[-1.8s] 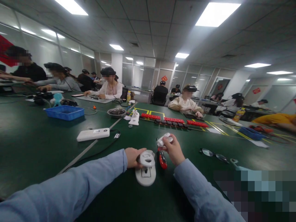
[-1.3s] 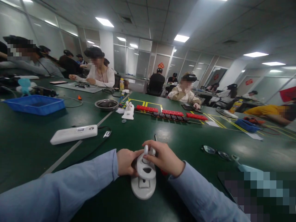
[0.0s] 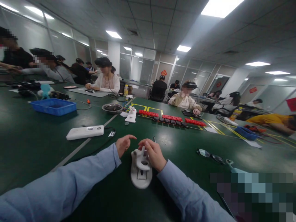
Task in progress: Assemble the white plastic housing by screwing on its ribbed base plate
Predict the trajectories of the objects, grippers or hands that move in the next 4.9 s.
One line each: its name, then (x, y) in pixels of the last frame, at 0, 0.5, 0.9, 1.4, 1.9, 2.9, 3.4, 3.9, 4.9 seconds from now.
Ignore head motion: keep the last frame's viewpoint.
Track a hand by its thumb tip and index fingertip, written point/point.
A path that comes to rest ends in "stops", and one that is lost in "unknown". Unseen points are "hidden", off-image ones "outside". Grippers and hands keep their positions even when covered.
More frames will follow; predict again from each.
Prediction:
white plastic clip housing with ribbed base: (141, 168) (141, 168) (141, 168) (148, 146) (146, 145) (148, 142) (148, 146) (144, 158) (144, 161)
small white forked hinge piece: (144, 151) (147, 139) (149, 131) (149, 131) (149, 131) (149, 131) (149, 131) hidden hidden
red and black screwdriver: (154, 140) (154, 140) (154, 140) (154, 140) (154, 140) (154, 140) (154, 140) (154, 140) (186, 122)
round metal washer: hidden hidden (164, 145) (153, 140) (146, 139) (148, 140) (148, 141) hidden hidden
left hand: (130, 137)/(134, 140) (136, 138)/(148, 145) (137, 154)/(136, 144) (145, 142)/(140, 146) (146, 145)/(140, 147) (145, 141)/(138, 145) (145, 142)/(138, 146) (144, 149)/(137, 151) (133, 131)/(134, 129)
right hand: (146, 141)/(140, 146) (139, 162)/(132, 158) (167, 140)/(167, 148) (157, 137)/(158, 138) (149, 141)/(149, 141) (152, 142)/(151, 131) (151, 144)/(152, 141) (150, 151)/(151, 152) (180, 125)/(180, 117)

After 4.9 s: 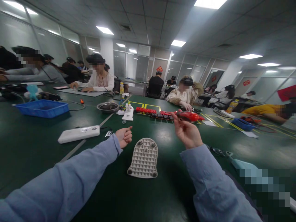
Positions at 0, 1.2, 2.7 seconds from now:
white plastic clip housing with ribbed base: (144, 159) (144, 159) (146, 153)
red and black screwdriver: (186, 116) (223, 147) (215, 123)
small dark screw: hidden (146, 139) (152, 130)
left hand: (130, 130)/(132, 127) (146, 133)/(147, 125) (146, 145)/(154, 152)
right hand: (179, 120)/(179, 111) (222, 143)/(210, 137) (211, 117)/(203, 120)

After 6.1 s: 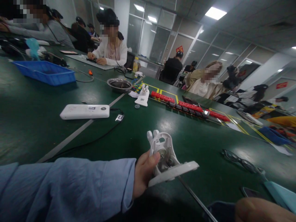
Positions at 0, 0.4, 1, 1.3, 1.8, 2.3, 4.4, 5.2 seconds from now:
white plastic clip housing with ribbed base: (168, 162) (166, 156) (178, 195) (173, 199) (172, 192) (169, 189) (191, 142) (193, 173)
small white forked hinge piece: (153, 136) (151, 134) (169, 146) (174, 160) (173, 161) (183, 156) (190, 148) (190, 148)
red and black screwdriver: hidden (263, 152) (184, 151) (179, 133) stops
round metal washer: (161, 152) (160, 148) hidden hidden hidden hidden hidden (147, 135)
left hand: (159, 151)/(169, 157) (160, 145)/(170, 150) (174, 181)/(178, 166) (170, 191)/(178, 169) (164, 184)/(174, 173) (158, 181)/(175, 164) (160, 132)/(168, 130) (143, 127)/(150, 131)

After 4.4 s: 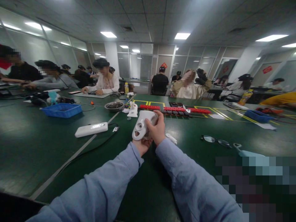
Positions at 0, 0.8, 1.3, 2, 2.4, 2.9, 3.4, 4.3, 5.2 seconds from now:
white plastic clip housing with ribbed base: (143, 125) (150, 142) (138, 164) (139, 167) (139, 167) (139, 167) (139, 167) (139, 167) (134, 163)
round metal washer: hidden (135, 135) (134, 131) (139, 138) (139, 135) (138, 136) (138, 136) (137, 135) (123, 139)
left hand: (141, 130)/(147, 127) (131, 131)/(135, 131) (133, 129)/(136, 128) (137, 135)/(139, 135) (136, 136)/(140, 136) (137, 136)/(140, 137) (138, 139)/(140, 138) (134, 137)/(136, 136) (128, 136)/(129, 132)
right hand: (146, 121)/(153, 112) (155, 127)/(156, 126) (139, 148)/(141, 148) (136, 140)/(137, 136) (138, 137)/(138, 132) (138, 138)/(137, 132) (137, 139)/(136, 133) (136, 139)/(136, 132) (125, 187)/(118, 168)

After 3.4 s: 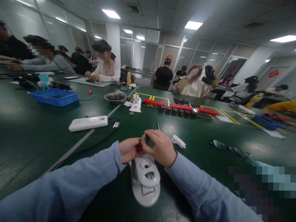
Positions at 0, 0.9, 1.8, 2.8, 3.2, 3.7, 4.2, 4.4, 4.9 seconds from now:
white plastic clip housing with ribbed base: (146, 179) (146, 179) (140, 173) (150, 167) stops
small white forked hinge piece: (179, 141) (179, 141) (179, 141) (175, 139) (159, 140) (155, 148) stops
round metal washer: (145, 138) (144, 138) (126, 138) hidden hidden hidden hidden hidden hidden
left hand: (144, 141)/(148, 140) (138, 138)/(142, 137) (131, 135)/(133, 130) (135, 138)/(138, 138) (137, 138)/(140, 139) (136, 138)/(140, 139) (138, 142)/(142, 143) stops
right hand: (144, 142)/(143, 134) (144, 142)/(143, 133) (132, 214)/(122, 183) (173, 140)/(176, 136) (152, 144)/(155, 134) (152, 147)/(147, 143) (156, 130)/(148, 147) (156, 130)/(148, 146) (170, 130)/(158, 135)

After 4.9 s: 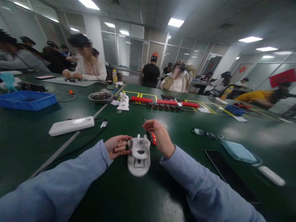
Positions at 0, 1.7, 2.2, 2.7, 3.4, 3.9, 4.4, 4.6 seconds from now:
white plastic clip housing with ribbed base: (139, 157) (139, 157) (139, 157) (139, 158) (141, 138) (142, 140) (142, 155) (143, 155)
small white forked hinge piece: (142, 141) (142, 141) (142, 141) (142, 141) (139, 120) (141, 119) hidden hidden
round metal washer: hidden (124, 124) (146, 113) (157, 122) (142, 132) (141, 132) hidden hidden
left hand: (128, 137)/(132, 138) (128, 113)/(135, 112) (126, 111)/(129, 112) (132, 154)/(138, 139) (140, 135)/(133, 139) (138, 135)/(133, 140) (137, 142)/(134, 141) (129, 126)/(131, 128)
right hand: (152, 122)/(143, 128) (123, 129)/(125, 127) (146, 116)/(144, 112) (158, 122)/(157, 117) (145, 135)/(145, 135) (147, 135)/(144, 124) (145, 141)/(145, 133) (152, 126)/(154, 127)

